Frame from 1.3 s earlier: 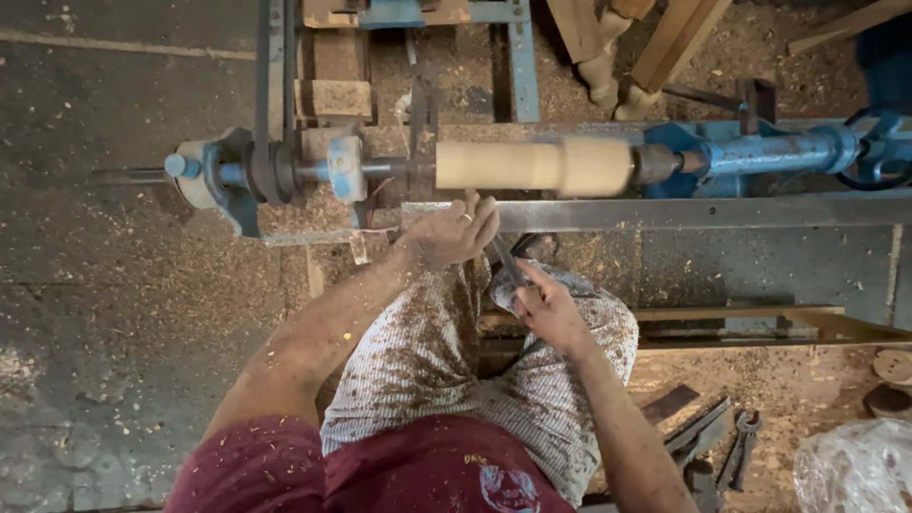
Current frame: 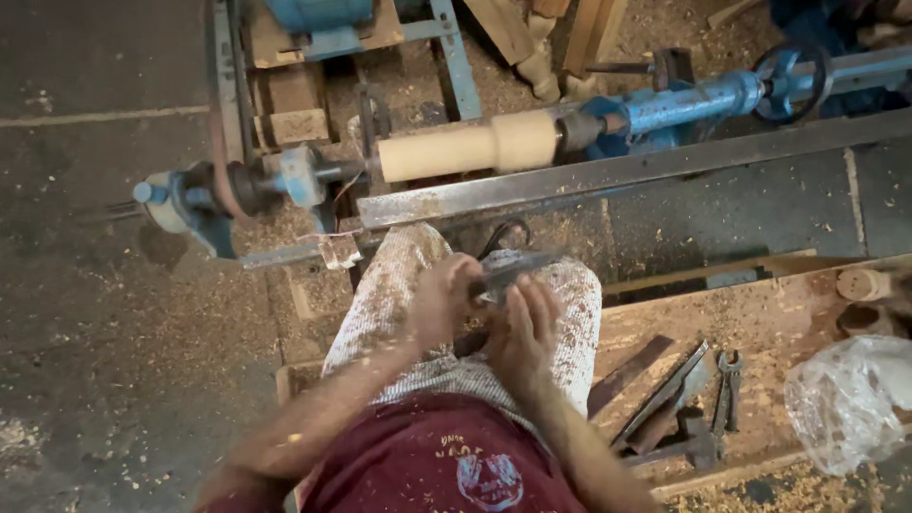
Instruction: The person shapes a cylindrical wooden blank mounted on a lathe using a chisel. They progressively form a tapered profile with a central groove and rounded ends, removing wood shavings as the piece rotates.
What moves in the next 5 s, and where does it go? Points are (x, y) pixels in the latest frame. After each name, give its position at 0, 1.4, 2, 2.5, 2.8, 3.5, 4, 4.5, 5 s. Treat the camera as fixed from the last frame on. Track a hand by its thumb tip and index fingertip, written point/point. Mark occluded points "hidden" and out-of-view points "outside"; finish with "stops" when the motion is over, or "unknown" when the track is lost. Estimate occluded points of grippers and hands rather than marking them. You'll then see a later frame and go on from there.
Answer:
long steel chisel: (506, 272) (491, 250) stops
left hand: (480, 269)/(480, 286) (476, 226)/(507, 203) (477, 225)/(507, 201) (470, 224)/(501, 202) stops
right hand: (473, 306)/(500, 287) (483, 289)/(495, 261) (486, 286)/(499, 262) (489, 289)/(498, 261) (499, 281)/(504, 252) (511, 286)/(512, 255) (513, 283)/(509, 252) (504, 279)/(501, 246) (502, 283)/(502, 251)

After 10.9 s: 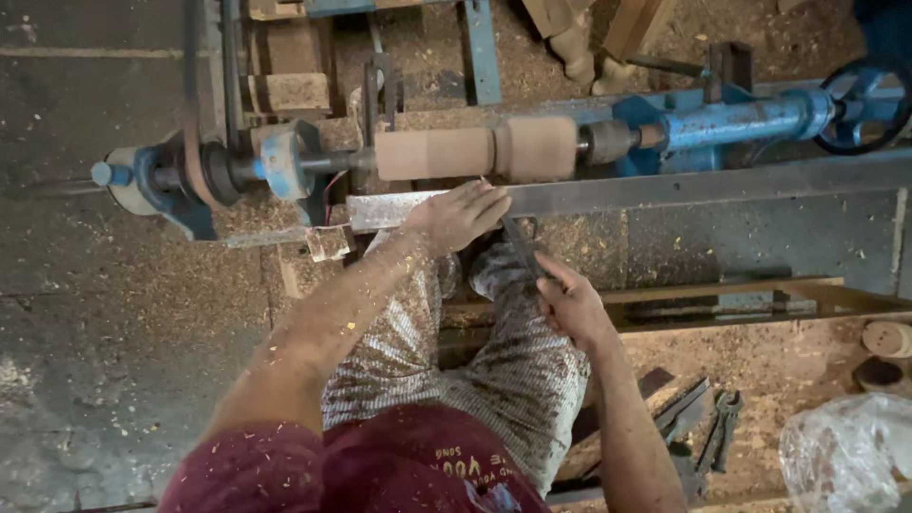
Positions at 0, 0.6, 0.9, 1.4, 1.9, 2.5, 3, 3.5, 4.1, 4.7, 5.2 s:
long steel chisel: (522, 247) (496, 251) (491, 249) (491, 250) (521, 252) (491, 252) (487, 282) (438, 350) (434, 272) (441, 268) (457, 262)
left hand: (484, 224)/(506, 199) (485, 223)/(500, 202) (490, 224)/(499, 199) (486, 222)/(500, 198) (483, 224)/(499, 199) (482, 222)/(501, 200) (379, 234)/(376, 212) (463, 344)/(453, 338) (409, 253)/(427, 220) (430, 244)/(452, 220) (440, 239)/(466, 214)
right hand: (541, 287)/(536, 261) (498, 293)/(502, 265) (488, 292)/(499, 263) (489, 292)/(497, 264) (539, 286)/(533, 258) (488, 293)/(492, 266) (488, 321)/(496, 290) (470, 394)/(467, 363) (443, 304)/(433, 295) (442, 310)/(454, 275) (452, 304)/(459, 272)

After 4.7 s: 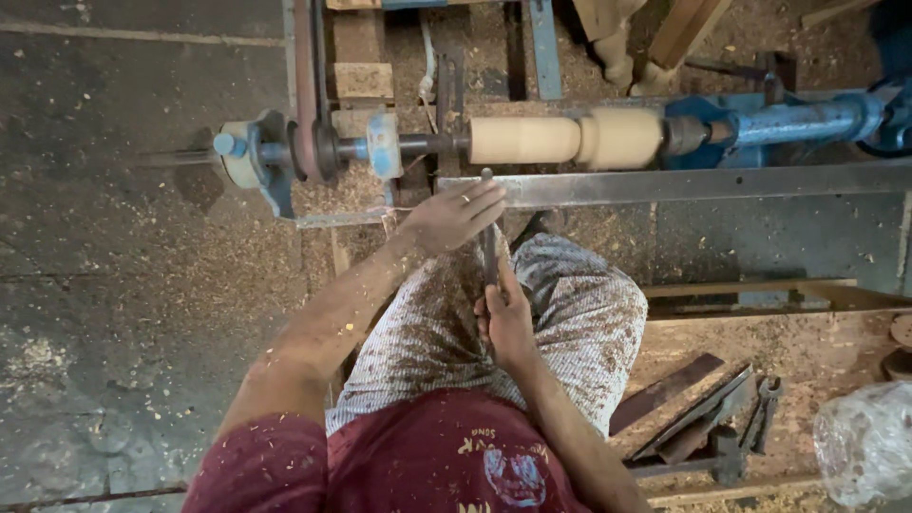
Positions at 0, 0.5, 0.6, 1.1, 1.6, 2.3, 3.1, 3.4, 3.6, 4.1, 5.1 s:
long steel chisel: (489, 247) (504, 242) (504, 242) (509, 239) (498, 244) (506, 239) (501, 242) (507, 239) stops
left hand: (477, 224)/(502, 201) (486, 220)/(515, 196) (488, 220)/(512, 195) (493, 215)/(510, 192) (489, 217)/(506, 195) (490, 214)/(513, 193) (484, 218)/(512, 194) (491, 216)/(515, 192) (486, 221)/(512, 192) (481, 219)/(509, 191) (480, 216)/(509, 193)
right hand: (490, 287)/(499, 255) (501, 281)/(505, 251) (504, 282)/(509, 252) (515, 280)/(516, 252) (505, 282)/(510, 255) (508, 275)/(511, 246) (498, 276)/(507, 247) (513, 280)/(518, 249) (517, 275)/(520, 244) (533, 270)/(529, 239) (521, 277)/(526, 246)

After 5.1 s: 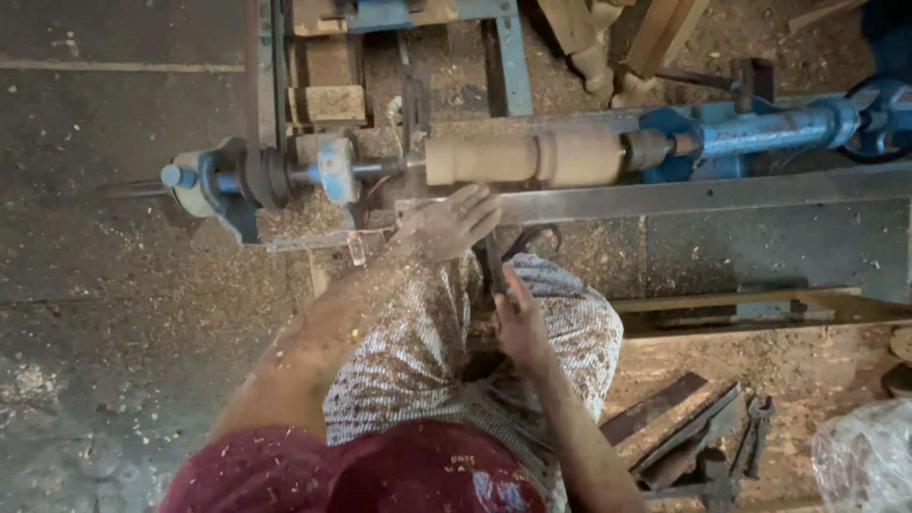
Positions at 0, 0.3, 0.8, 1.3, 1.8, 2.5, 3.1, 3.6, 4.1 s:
long steel chisel: (493, 256) (498, 259) (502, 255) (493, 257) (498, 261) (507, 256) (510, 247) (464, 283) (489, 270)
left hand: (462, 234)/(490, 211) (467, 221)/(496, 209) (392, 191)/(447, 164) (484, 229)/(516, 214) (487, 239)/(509, 220) (481, 231)/(490, 209) (481, 224)/(489, 197) (266, 357)/(258, 343) (443, 253)/(488, 238)
right hand: (499, 299)/(506, 266) (509, 300)/(511, 266) (518, 291)/(514, 257) (489, 293)/(498, 260) (499, 298)/(506, 267) (518, 295)/(517, 262) (527, 278)/(519, 246) (470, 310)/(469, 284) (486, 315)/(498, 280)

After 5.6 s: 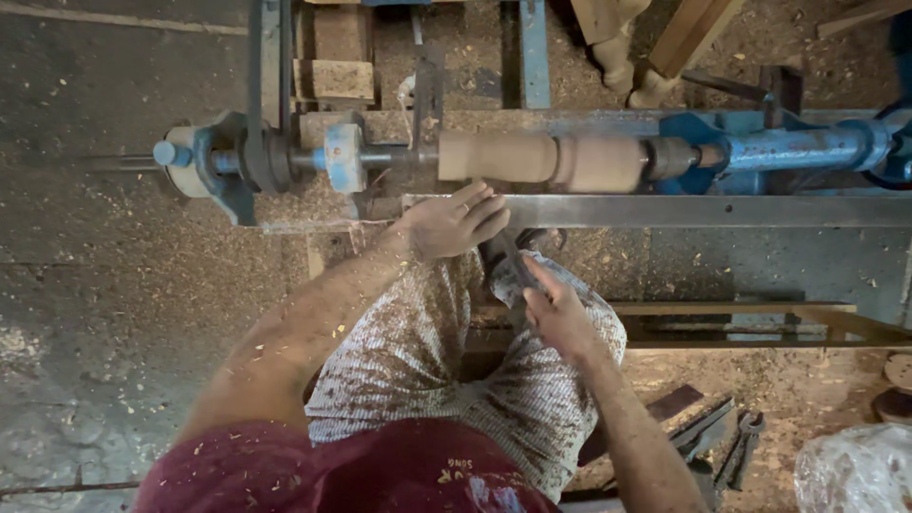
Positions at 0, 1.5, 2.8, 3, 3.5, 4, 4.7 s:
long steel chisel: (513, 254) (564, 263) (497, 260) (496, 259) (492, 265) (476, 267) (491, 265)
left hand: (478, 234)/(503, 212) (416, 261)/(425, 226) (467, 243)/(493, 218) (468, 241)/(494, 218) (464, 244)/(490, 220) (465, 238)/(491, 219) (478, 237)/(507, 221)
right hand: (528, 297)/(525, 261) (553, 316)/(567, 281) (508, 304)/(510, 271) (507, 299)/(507, 268) (494, 304)/(502, 273) (470, 308)/(482, 277) (483, 311)/(491, 277)

